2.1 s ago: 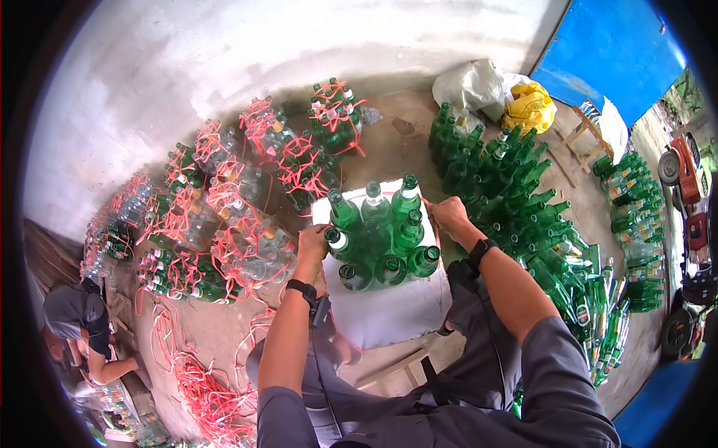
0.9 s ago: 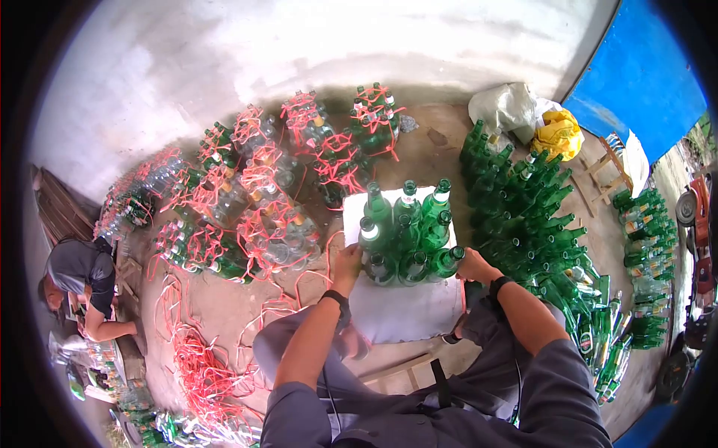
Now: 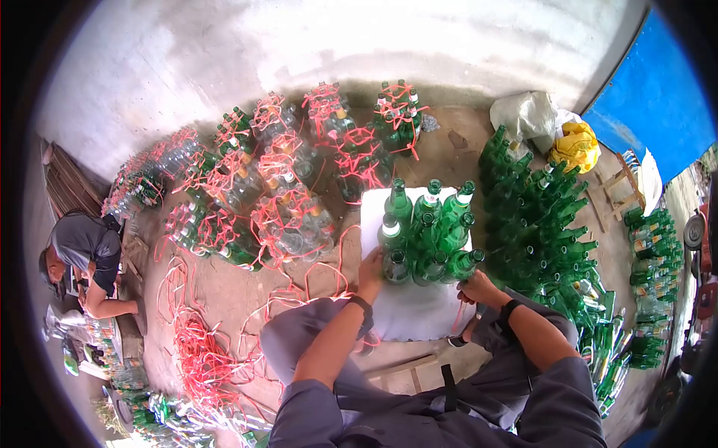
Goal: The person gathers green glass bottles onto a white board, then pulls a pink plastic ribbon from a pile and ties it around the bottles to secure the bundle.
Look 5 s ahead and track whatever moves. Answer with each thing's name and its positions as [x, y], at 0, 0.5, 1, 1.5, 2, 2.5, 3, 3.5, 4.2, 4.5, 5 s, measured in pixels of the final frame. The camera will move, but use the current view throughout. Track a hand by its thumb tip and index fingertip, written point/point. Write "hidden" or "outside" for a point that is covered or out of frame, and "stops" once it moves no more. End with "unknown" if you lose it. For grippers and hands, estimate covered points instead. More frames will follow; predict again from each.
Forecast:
pink plastic ribbon: [461, 302] [454, 301] [451, 292] [449, 294] [439, 300] [434, 296] [435, 291] [437, 292] [400, 296] stops
left hand: [379, 253]/[382, 247] [379, 266]/[386, 268] [380, 268]/[387, 258] [375, 266]/[380, 253] [381, 251]/[382, 236] [386, 253]/[382, 237] [384, 254]/[380, 237] [372, 269]/[374, 270] [406, 313]/[409, 321] [411, 318]/[412, 320] [397, 301]/[398, 309]
right hand: [459, 286]/[461, 296] [447, 297]/[450, 302] [442, 298]/[443, 307] [442, 294]/[441, 304] [437, 303]/[434, 299] [429, 305]/[428, 302] [430, 299]/[428, 300] [419, 304]/[418, 311] [405, 296]/[398, 298] stops

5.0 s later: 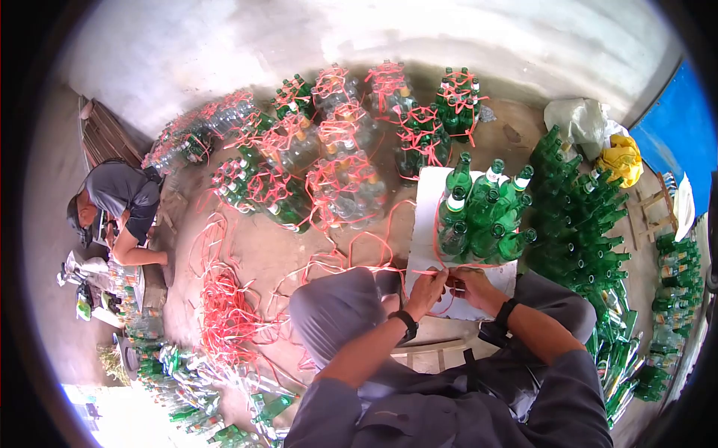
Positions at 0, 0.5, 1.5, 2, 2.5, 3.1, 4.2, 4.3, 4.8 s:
left hand: [446, 273]/[444, 282] [435, 269]/[434, 282] [451, 273]/[451, 277] [451, 266]/[452, 270] [444, 263]/[444, 267] [441, 268]/[444, 267] [453, 269]/[453, 271] [452, 269]/[452, 272] [438, 272]/[443, 272]

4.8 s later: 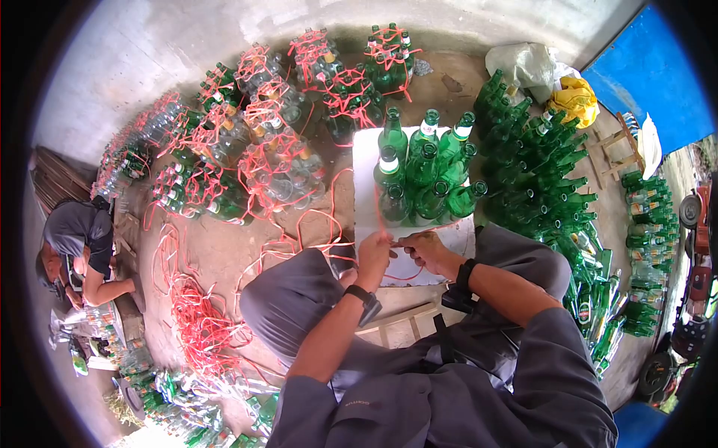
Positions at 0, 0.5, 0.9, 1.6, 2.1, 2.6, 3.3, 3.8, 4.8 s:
left hand: [386, 241]/[392, 240] [377, 236]/[384, 235] [360, 215]/[367, 215] [354, 201]/[359, 204] [354, 202]/[359, 204] [347, 209]/[347, 207] [377, 225]/[374, 219] [376, 224]/[379, 221] [391, 228]/[390, 227]
right hand: [400, 241]/[405, 247] [398, 244]/[402, 248] [399, 240]/[401, 244] [415, 234]/[420, 247] [416, 231]/[421, 242] [417, 235]/[420, 241] [415, 236]/[419, 247] [409, 238]/[407, 242] [407, 242]/[408, 255]

